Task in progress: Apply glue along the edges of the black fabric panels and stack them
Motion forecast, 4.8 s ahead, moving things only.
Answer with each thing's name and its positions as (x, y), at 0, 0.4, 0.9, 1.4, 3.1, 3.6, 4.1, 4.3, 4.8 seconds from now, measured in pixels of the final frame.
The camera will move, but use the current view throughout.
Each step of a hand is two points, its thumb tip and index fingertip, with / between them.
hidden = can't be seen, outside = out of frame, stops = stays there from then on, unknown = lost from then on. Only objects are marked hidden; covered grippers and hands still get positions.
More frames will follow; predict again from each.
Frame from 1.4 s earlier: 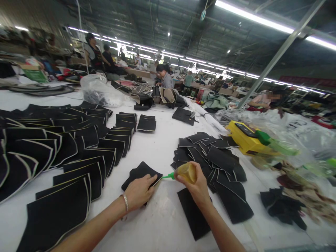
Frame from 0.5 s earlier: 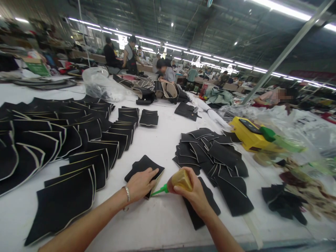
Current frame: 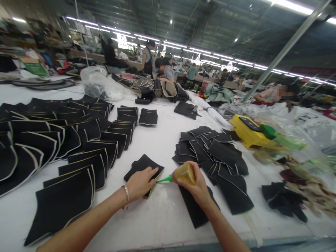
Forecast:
glue squeeze bottle with green nozzle: (183, 175) (185, 167) (184, 173) (195, 168) hidden hidden (217, 162) (218, 161) (225, 161)
black fabric panel: (144, 172) (143, 171) (144, 171) (144, 170) (144, 163) (155, 135) (151, 121) (149, 120) (148, 126)
black fabric panel: (196, 204) (196, 204) (196, 204) (196, 204) hidden hidden hidden hidden (212, 194)
left hand: (155, 177)/(158, 168) (154, 177)/(158, 168) (155, 177)/(158, 168) (154, 176)/(159, 168) (144, 174)/(140, 167) (148, 133)/(150, 136) (146, 123)/(147, 124) (148, 121)/(148, 123) (189, 182)/(186, 169)
right hand: (177, 181)/(184, 166) (180, 172)/(188, 159) (179, 175)/(187, 162) (198, 163)/(192, 162) unknown

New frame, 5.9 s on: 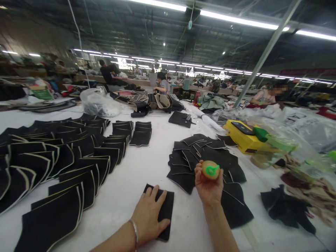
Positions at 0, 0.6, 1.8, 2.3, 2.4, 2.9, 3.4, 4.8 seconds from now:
glue squeeze bottle with green nozzle: (211, 170) (202, 170) hidden hidden hidden (201, 170) (201, 170) (157, 185)
black fabric panel: (160, 210) (111, 203) (111, 195) (110, 194) (108, 195) (112, 196) (112, 196) (116, 202)
left hand: (165, 219)/(166, 190) (137, 203)/(141, 191) (129, 205)/(130, 196) (132, 200)/(129, 196) (132, 201)/(129, 195) (126, 201)/(132, 189) (123, 205)/(129, 190) (131, 198)/(139, 195)
right hand: (220, 169)/(204, 160) (212, 169)/(196, 162) unknown

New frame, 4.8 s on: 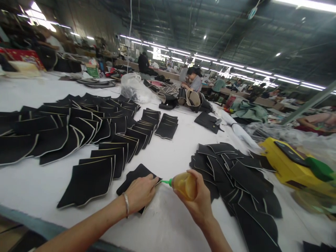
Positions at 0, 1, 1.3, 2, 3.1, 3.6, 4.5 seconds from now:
glue squeeze bottle with green nozzle: (184, 185) (186, 183) (183, 188) (175, 204) (188, 188) (182, 197) hidden
black fabric panel: (139, 183) (138, 183) (139, 183) (138, 185) (139, 183) (139, 183) (143, 192)
left hand: (153, 185)/(159, 185) (153, 187)/(159, 180) (154, 187)/(159, 179) (153, 188)/(159, 180) (154, 187)/(159, 179) (153, 187)/(159, 178) (141, 186)/(152, 173)
right hand: (177, 188)/(187, 171) (179, 186)/(188, 174) (177, 191)/(186, 178) (173, 206)/(181, 187) (183, 190)/(192, 179) (179, 197)/(187, 185) unknown

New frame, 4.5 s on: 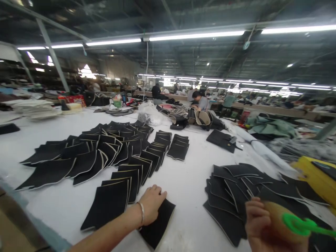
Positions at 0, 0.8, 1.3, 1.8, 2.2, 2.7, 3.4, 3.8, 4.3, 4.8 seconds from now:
glue squeeze bottle with green nozzle: hidden outside outside outside outside (313, 234) (307, 229) (303, 226) stops
black fabric panel: (156, 220) (178, 153) (182, 156) (179, 156) stops
black fabric panel: (227, 221) (227, 221) (227, 221) (230, 222) (202, 205) (170, 223) (183, 210) stops
left hand: (155, 212)/(165, 197) (174, 148)/(171, 148) (185, 156)/(185, 152) (229, 230)/(233, 220) (203, 181)/(204, 182) (170, 197)/(169, 196) (189, 235)/(191, 220) (186, 235)/(190, 223) (186, 234)/(190, 224) (185, 231)/(188, 219)

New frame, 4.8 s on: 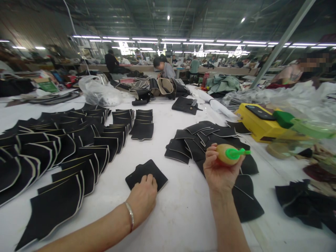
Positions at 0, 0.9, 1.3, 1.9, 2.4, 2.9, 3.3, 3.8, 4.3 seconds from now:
glue squeeze bottle with green nozzle: (228, 154) (176, 167) (173, 168) (176, 165) (178, 163) (177, 167) (174, 172) (174, 171) (170, 181)
black fabric panel: (146, 177) (134, 173) stops
left hand: (149, 194)/(153, 182) (145, 178)/(156, 167) (146, 178)/(155, 167) (145, 178)/(154, 167) (146, 179)/(154, 168) (145, 180)/(153, 169) stops
right hand: (246, 155)/(217, 143) (169, 172)/(179, 155) (166, 173)/(175, 156) (169, 168)/(179, 156) (171, 165)/(181, 155) (170, 167)/(181, 157) (169, 170)/(177, 160) (167, 176)/(175, 164) (166, 181)/(173, 168)

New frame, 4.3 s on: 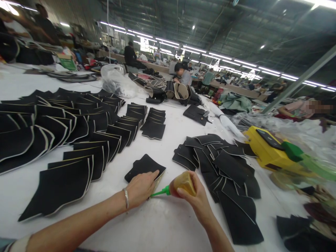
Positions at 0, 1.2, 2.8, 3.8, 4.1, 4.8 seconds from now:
glue squeeze bottle with green nozzle: (182, 186) (209, 172) (267, 189) (257, 185) (236, 177) (223, 174)
black fabric panel: (145, 172) (149, 174) hidden (153, 132) stops
black fabric panel: (183, 161) (183, 161) (183, 161) (154, 177) (145, 182) (140, 175)
left hand: (155, 179)/(159, 171) (147, 169)/(150, 163) unknown
right hand: (179, 186)/(184, 174) (217, 168)/(209, 166) (267, 190)/(249, 172) (269, 187)/(243, 169) (255, 179)/(226, 165) (233, 173)/(218, 165)

